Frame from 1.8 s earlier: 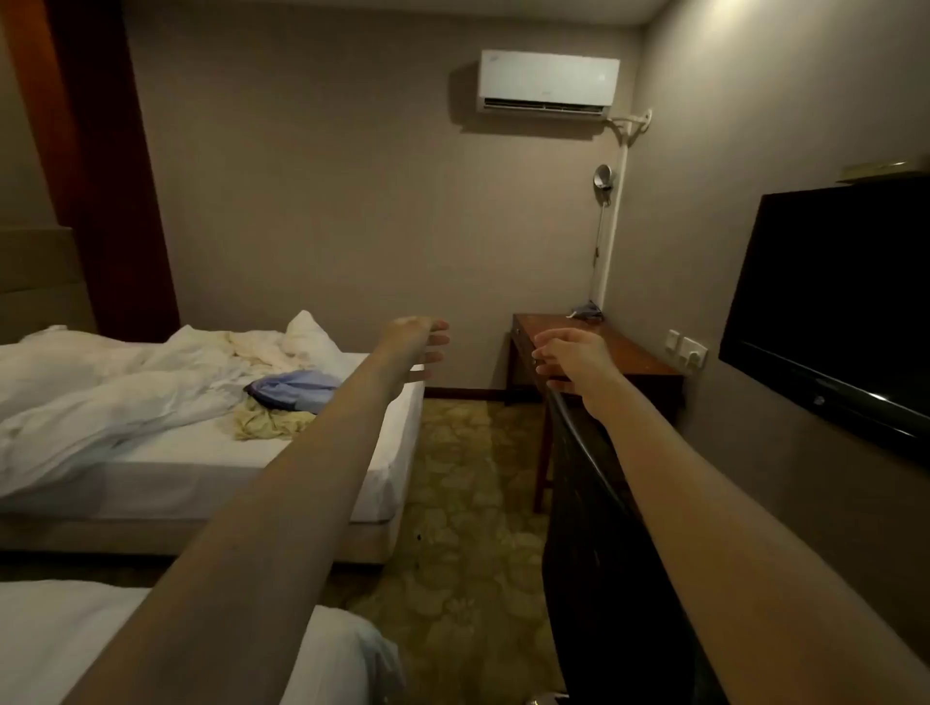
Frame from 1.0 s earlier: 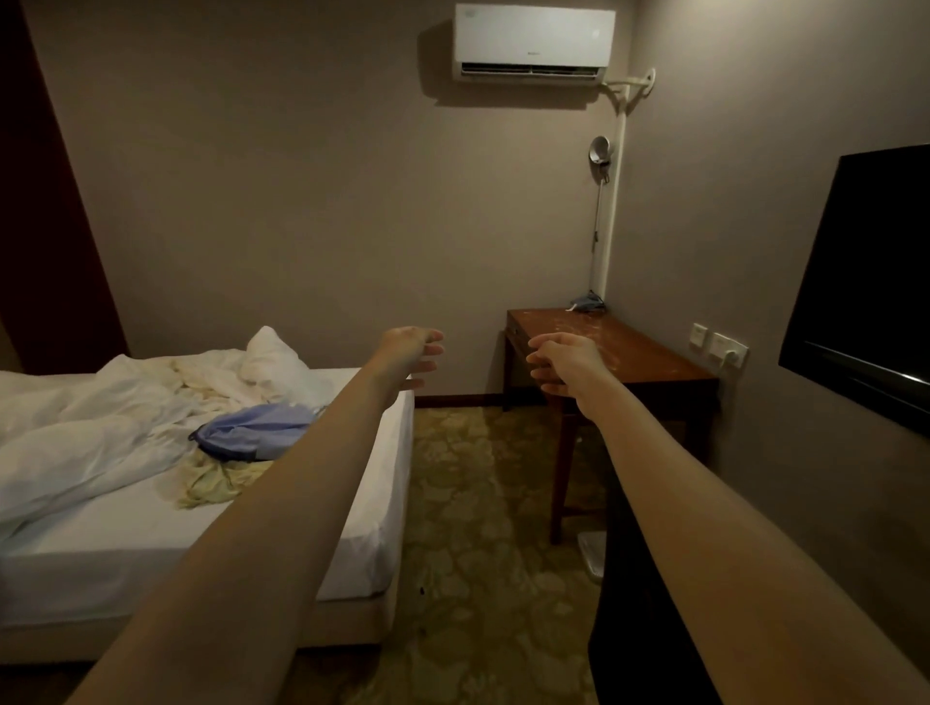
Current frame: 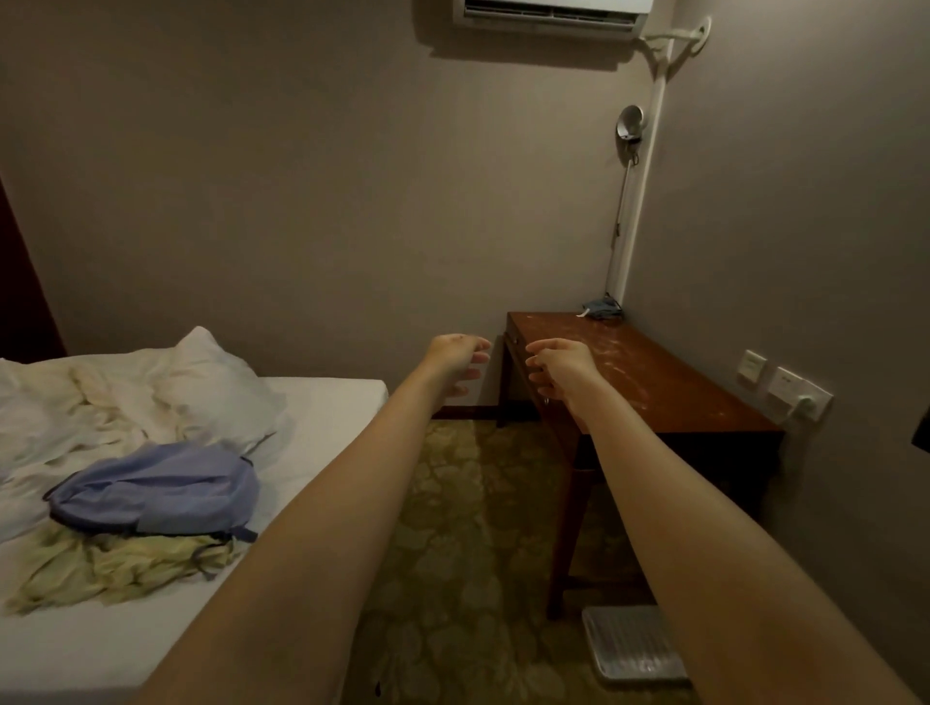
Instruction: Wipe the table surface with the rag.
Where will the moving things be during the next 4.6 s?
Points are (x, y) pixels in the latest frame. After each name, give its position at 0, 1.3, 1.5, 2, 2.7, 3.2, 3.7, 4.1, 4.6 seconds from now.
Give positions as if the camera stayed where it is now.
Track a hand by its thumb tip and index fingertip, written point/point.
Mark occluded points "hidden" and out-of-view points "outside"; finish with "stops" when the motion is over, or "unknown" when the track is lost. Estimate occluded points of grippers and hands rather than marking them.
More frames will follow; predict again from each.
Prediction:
left hand: (479, 339)/(491, 345) (470, 271)/(477, 274) (484, 263)/(490, 265) (498, 263)/(503, 262) (506, 257)/(510, 260) (531, 258)/(535, 262) (559, 264)/(564, 268) (574, 273)/(578, 277) (589, 289)/(588, 288)
right hand: (541, 356)/(525, 350) (516, 286)/(504, 280) (530, 283)/(518, 276) (533, 280)/(523, 273) (533, 277)/(527, 270) (553, 276)/(549, 272) (576, 282)/(575, 278) (588, 290)/(587, 286) (603, 304)/(599, 301)

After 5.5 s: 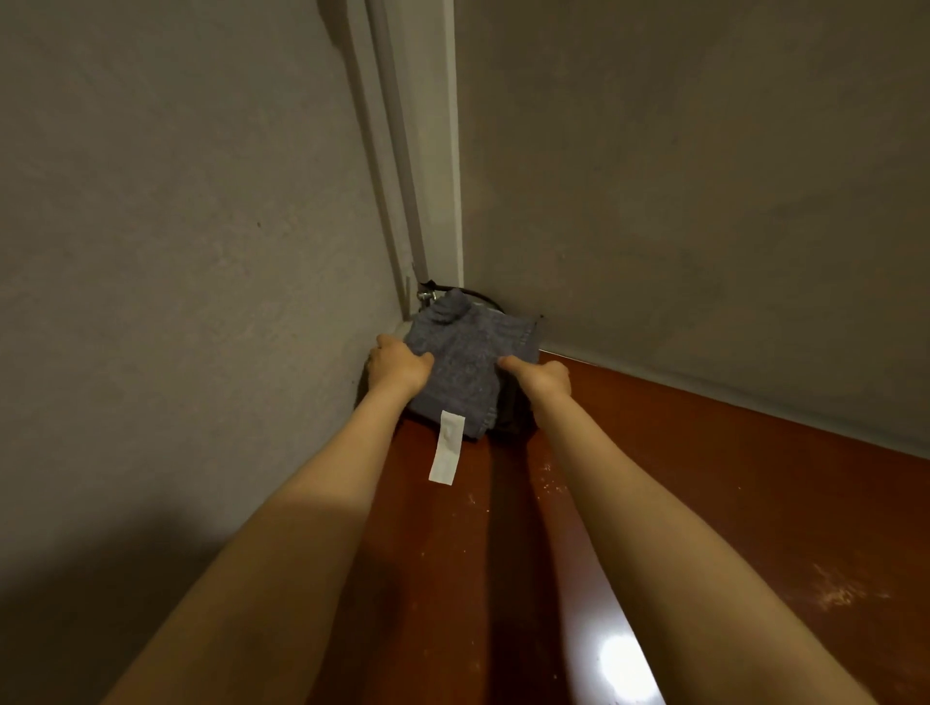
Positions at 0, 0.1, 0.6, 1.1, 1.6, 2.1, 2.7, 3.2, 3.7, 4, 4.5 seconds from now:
gray rag with white tag: (468, 363) (468, 367) (537, 391) (595, 449) (589, 418) (561, 479) (482, 502) (436, 516) (426, 637) outside (403, 611)
left hand: (428, 355)/(398, 351) (434, 357)/(416, 361) (507, 372)/(503, 354) (590, 415)/(593, 374) (597, 384)/(594, 352) (562, 443)/(562, 402) (470, 464)/(467, 423) (421, 482)/(416, 438) (407, 600)/(397, 542) (412, 679)/(398, 610) (384, 581)/(378, 525)
right hand: (491, 354)/(525, 372) (485, 355)/(513, 366) (573, 376)/(581, 369) (610, 427)/(633, 386) (599, 395)/(611, 361) (566, 455)/(580, 413) (479, 478)/(484, 434) (433, 497)/(435, 450) (420, 621)/(420, 555) (426, 703)/(423, 626) (393, 599)/(400, 538)

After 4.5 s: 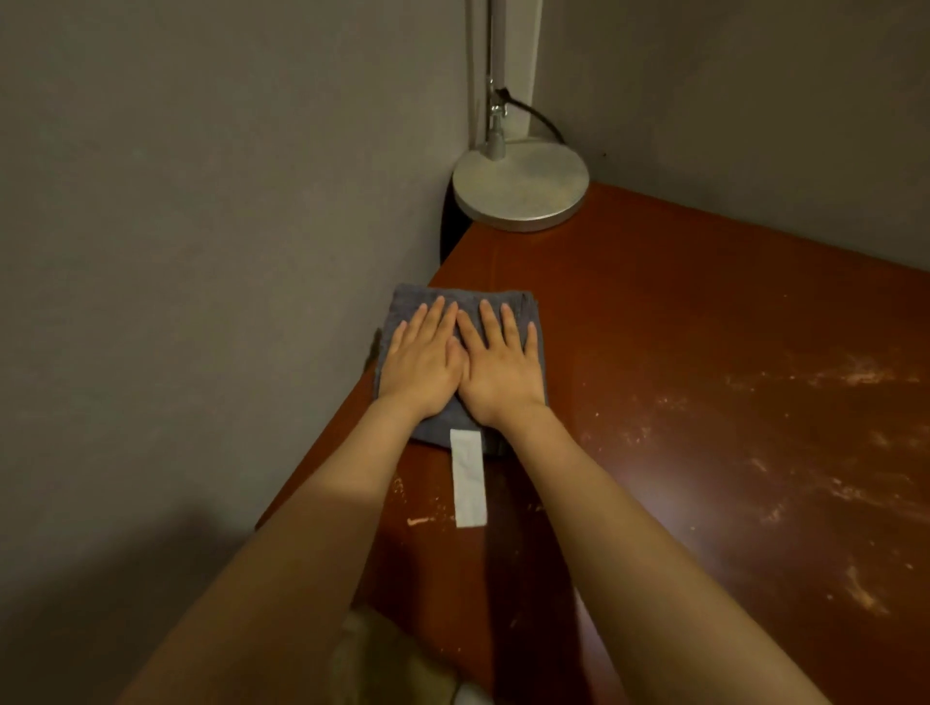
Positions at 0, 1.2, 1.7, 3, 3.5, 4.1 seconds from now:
gray rag with white tag: (462, 366) (416, 585) (514, 633) (624, 438) (635, 377) (631, 461)
left hand: (449, 334)/(445, 295) (408, 546)/(401, 480) (515, 609)/(503, 517) (634, 396)/(638, 348) (645, 341)/(650, 300) (639, 424)/(638, 374)
right hand: (457, 345)/(464, 305) (412, 566)/(421, 501) (515, 618)/(525, 544) (640, 413)/(655, 369) (649, 355)/(664, 319) (647, 439)/(659, 394)

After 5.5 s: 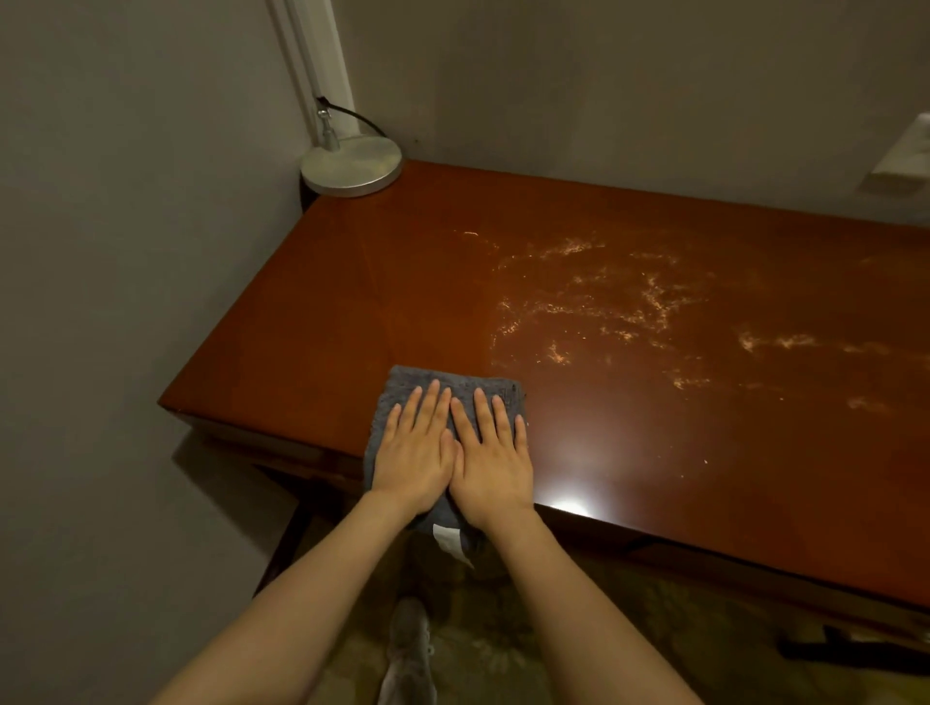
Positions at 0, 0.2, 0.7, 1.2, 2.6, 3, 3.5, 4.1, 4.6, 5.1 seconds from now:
gray rag with white tag: (450, 445) (480, 449) (495, 440) (494, 405) (484, 246) (499, 214) (511, 200) (535, 205) (611, 220) (703, 239)
left hand: (447, 421)/(441, 376) (480, 418)/(475, 375) (497, 410)/(494, 366) (498, 374)/(496, 332) (487, 225)/(485, 197) (503, 194)/(502, 169) (514, 180)/(514, 159) (540, 185)/(536, 163) (617, 196)/(612, 173) (712, 212)/(707, 188)
right hand: (453, 437)/(454, 390) (483, 429)/(492, 389) (501, 420)/(511, 379) (501, 381)/(511, 345) (491, 225)/(497, 204) (506, 193)/(513, 175) (518, 181)/(524, 165) (544, 185)/(547, 170) (621, 199)/(623, 183) (714, 220)/(718, 201)

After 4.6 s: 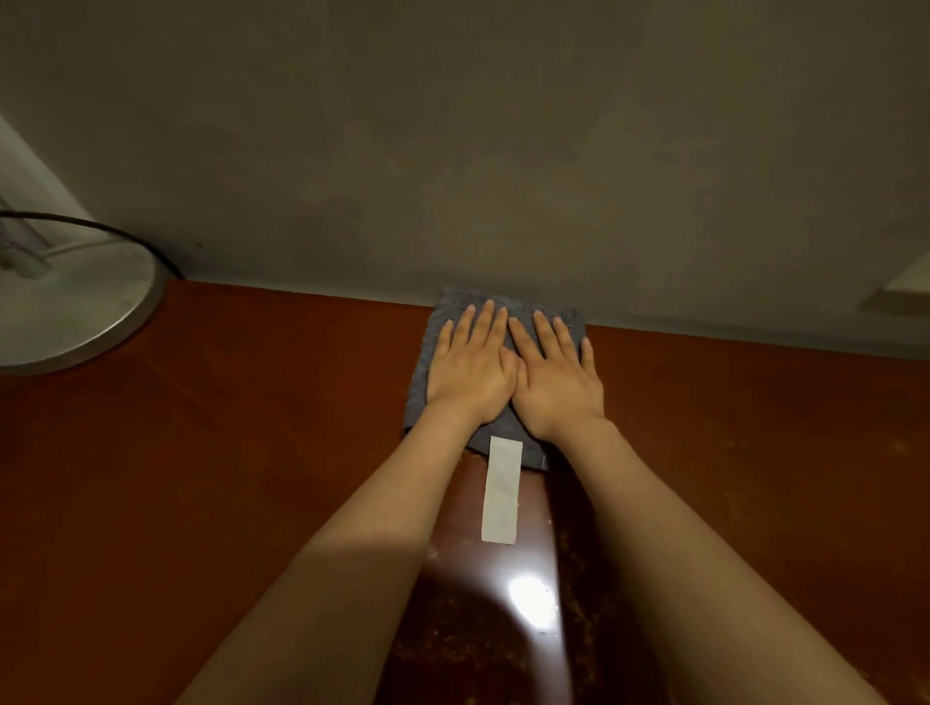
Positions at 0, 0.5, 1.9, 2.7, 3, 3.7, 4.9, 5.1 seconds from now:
gray rag with white tag: (501, 378) (645, 407) (518, 428) (427, 467) (425, 527) outside (388, 612) (380, 606)
left hand: (506, 341)/(498, 298) (656, 369)/(644, 321) (497, 399)/(498, 354) (401, 443)/(406, 390) (399, 501)/(404, 438) outside/(412, 609) (354, 576)/(356, 504) (347, 575)/(346, 500)
right hand: (511, 349)/(515, 313) (660, 382)/(662, 341) (500, 409)/(512, 358) (403, 450)/(420, 393) (400, 511)/(418, 445) outside/(431, 623) (349, 593)/(373, 506) (345, 587)/(367, 504)

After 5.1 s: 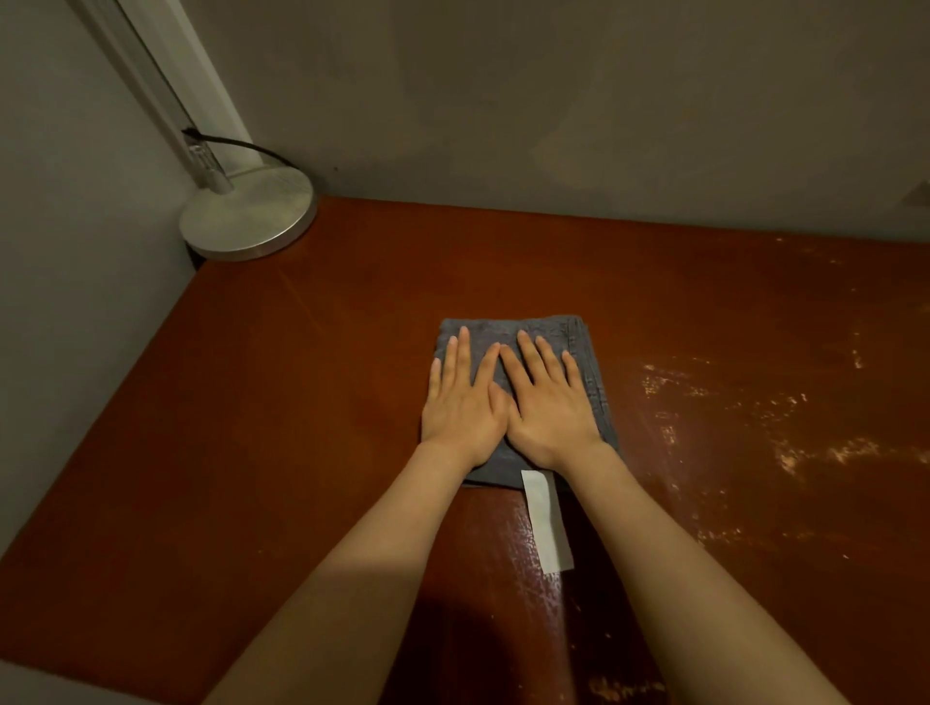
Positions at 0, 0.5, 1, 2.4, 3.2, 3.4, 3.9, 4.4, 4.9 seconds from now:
gray rag with white tag: (517, 400) (513, 487) (539, 630) outside outside outside outside outside outside
left hand: (496, 377)/(489, 333) (491, 461)/(485, 406) (512, 603)/(501, 530) outside/(791, 617) outside outside/(496, 703) (442, 703)/(432, 615) outside/(647, 632) outside/(670, 629)
right hand: (496, 382)/(504, 335) (494, 472)/(501, 413) (517, 616)/(519, 537) outside/(812, 629) outside/(747, 693) outside/(519, 655) outside/(425, 650) outside/(670, 686) outside/(796, 643)

